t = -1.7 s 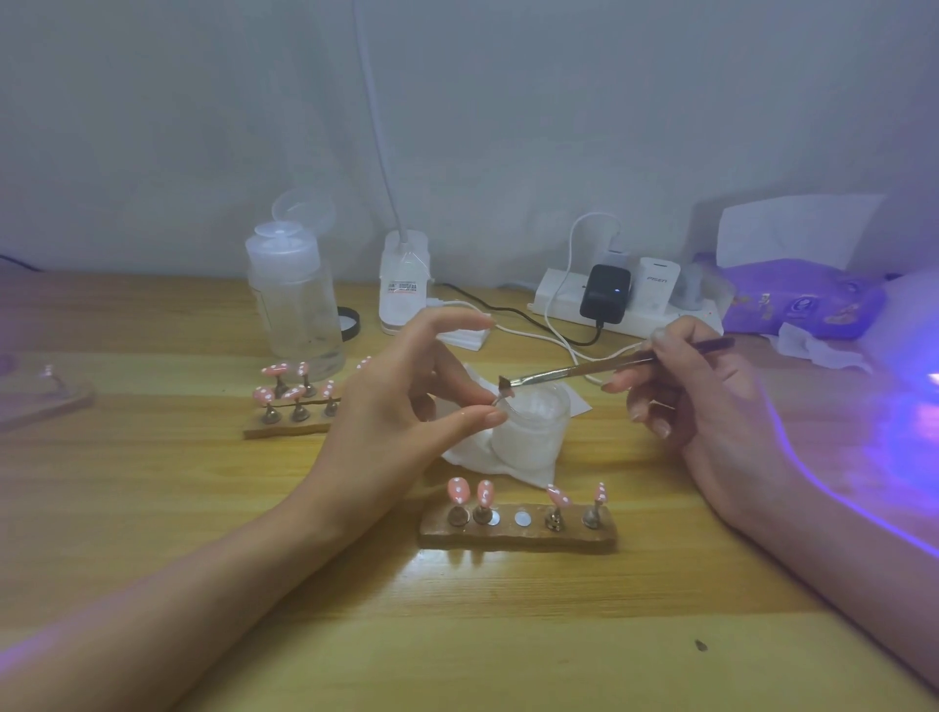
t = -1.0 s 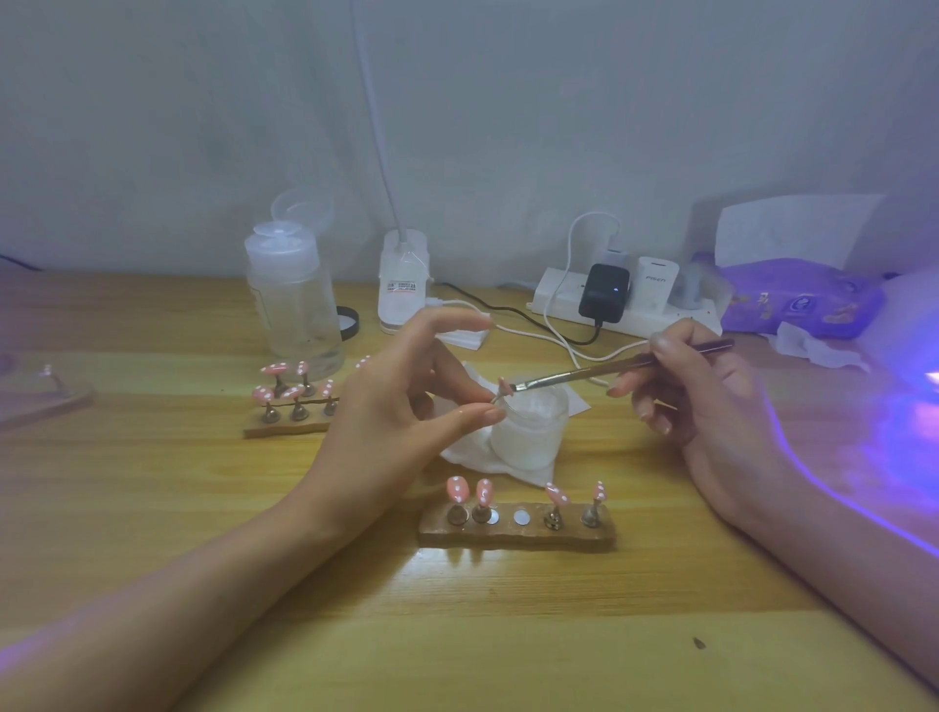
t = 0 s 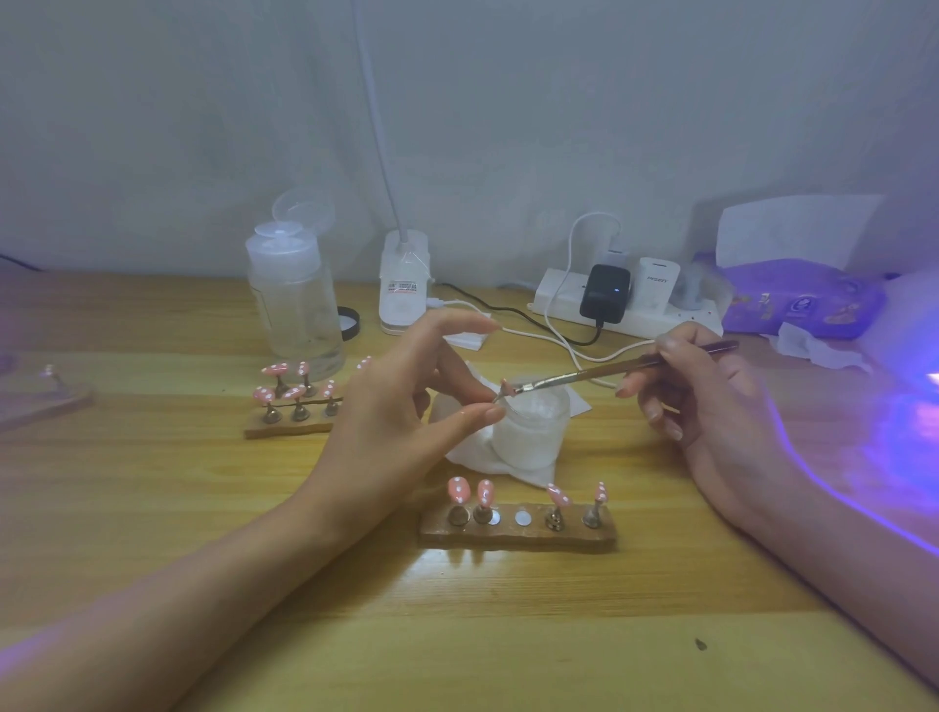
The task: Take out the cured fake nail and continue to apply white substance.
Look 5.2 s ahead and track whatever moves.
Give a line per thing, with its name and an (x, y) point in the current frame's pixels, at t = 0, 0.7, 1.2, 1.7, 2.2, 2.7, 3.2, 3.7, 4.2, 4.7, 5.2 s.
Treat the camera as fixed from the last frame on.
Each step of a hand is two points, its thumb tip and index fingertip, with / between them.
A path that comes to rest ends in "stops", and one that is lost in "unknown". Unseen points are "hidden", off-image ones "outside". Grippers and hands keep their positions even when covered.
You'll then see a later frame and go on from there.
thin brown nail brush: (622, 367) (623, 361) (620, 363) (621, 369) (621, 363) (624, 370) (625, 367) (679, 351) (705, 355) (686, 360) (665, 365)
pink fake nail on metal stand: (503, 392) (504, 395) (503, 395) (504, 395) (504, 395) (504, 393) (504, 394) (504, 395) (504, 396) (472, 351) (530, 477)
left hand: (507, 399)/(500, 320) (500, 397)/(501, 335) (501, 398)/(505, 335) (494, 400)/(506, 335) (494, 401)/(507, 337) (494, 398)/(508, 338) (494, 396)/(508, 336) (496, 399)/(510, 339) (499, 400)/(512, 338) (484, 354)/(475, 264) (568, 489)/(569, 334)
right hand: (657, 330)/(665, 361) (664, 323)/(663, 355) (667, 324)/(657, 355) (658, 326)/(655, 357) (664, 320)/(664, 355) (661, 330)/(665, 360) (657, 331)/(659, 359) (708, 307)/(713, 339) (731, 336)/(723, 328) (718, 332)/(724, 333) (702, 334)/(705, 341)

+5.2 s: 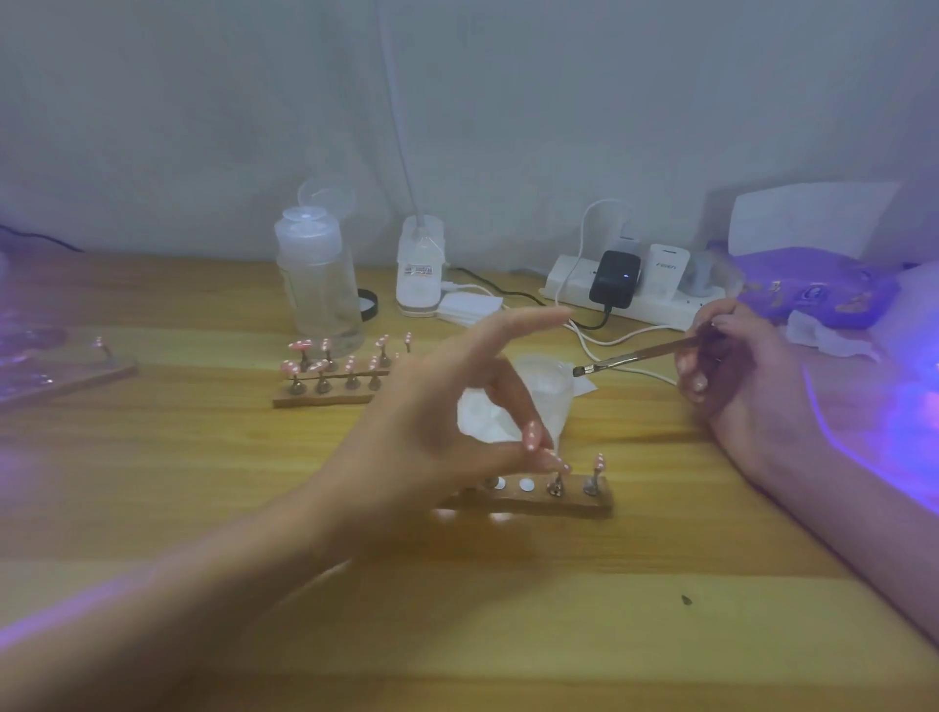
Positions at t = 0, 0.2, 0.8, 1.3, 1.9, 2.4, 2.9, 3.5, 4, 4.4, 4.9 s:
thin brown nail brush: (669, 348) (667, 350) (664, 350) (667, 348) (663, 348) (662, 347) (665, 347) (669, 346) (652, 327) (613, 331) (648, 328)
pink fake nail on metal stand: (533, 442) (534, 470) (513, 478) stops
pink fake nail on metal stand: (558, 477) (558, 477) (558, 477) (558, 477) (558, 477) (558, 477) (558, 477) (550, 475) (499, 315) (506, 328) (503, 353)
left hand: (567, 454)/(572, 313) (563, 479)/(583, 343) (527, 491)/(520, 361) (510, 476)/(517, 377) (514, 477)/(533, 377) (524, 484)/(533, 382) (505, 518)/(538, 398) (568, 472)/(592, 413) (519, 314)/(510, 223) (518, 333)/(503, 272) (505, 353)/(492, 287)
right hand: (706, 319)/(708, 325) (702, 318)/(702, 327) (702, 317)/(700, 325) (705, 315)/(701, 325) (701, 313)/(699, 326) (702, 313)/(700, 327) (702, 313)/(700, 327) (707, 308)/(700, 325) (674, 278)/(684, 307) (604, 296)/(619, 320) (678, 275)/(686, 313)

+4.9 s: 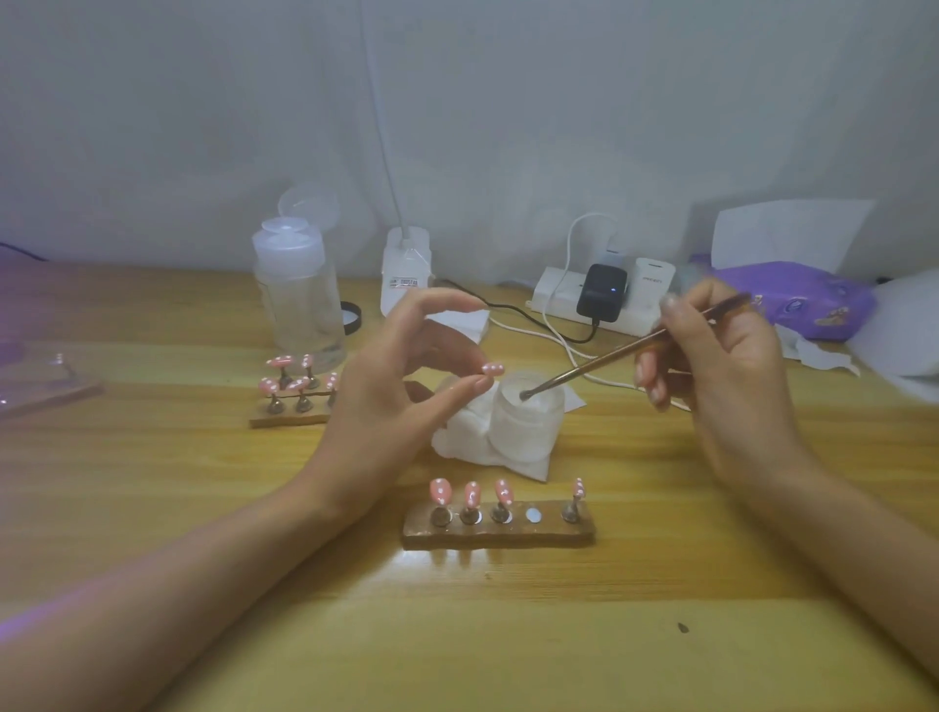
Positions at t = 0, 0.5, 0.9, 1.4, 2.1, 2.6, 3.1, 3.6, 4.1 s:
thin brown nail brush: (638, 345) (642, 360) (640, 359) (625, 354) (616, 361) (615, 364) (611, 362) (611, 363) (617, 357)
pink fake nail on metal stand: (491, 371) (492, 375) (500, 382) stops
left hand: (494, 371)/(480, 303) (497, 376)/(479, 302) (495, 380)/(484, 305) (492, 386)/(487, 312) (495, 385)/(493, 304) (491, 385)/(489, 300) (492, 386)/(500, 316) stops
right hand: (667, 292)/(676, 330) (679, 323)/(683, 350) (673, 325)/(678, 347) (663, 319)/(667, 349) (656, 322)/(662, 354) (651, 322)/(661, 356) (651, 322)/(656, 354) (654, 323)/(658, 354) (660, 318)/(659, 350)

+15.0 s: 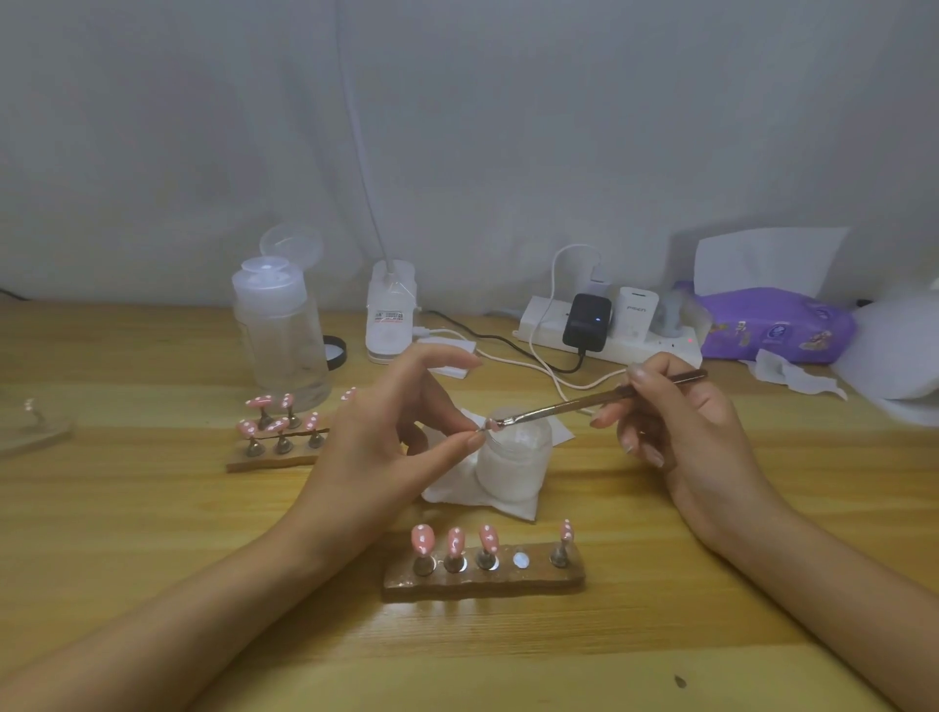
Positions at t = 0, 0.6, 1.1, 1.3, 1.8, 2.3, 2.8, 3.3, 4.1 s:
thin brown nail brush: (600, 398) (604, 392) (600, 403) (605, 392) (629, 391) (664, 391) (627, 382) (601, 402) (598, 401)
right hand: (633, 357)/(637, 387) (643, 356)/(644, 385) (629, 363)/(632, 391) (644, 359)/(642, 387) (658, 356)/(663, 384) (688, 353)/(683, 348) (665, 340)/(668, 367) (639, 357)/(645, 392) (639, 356)/(644, 390)

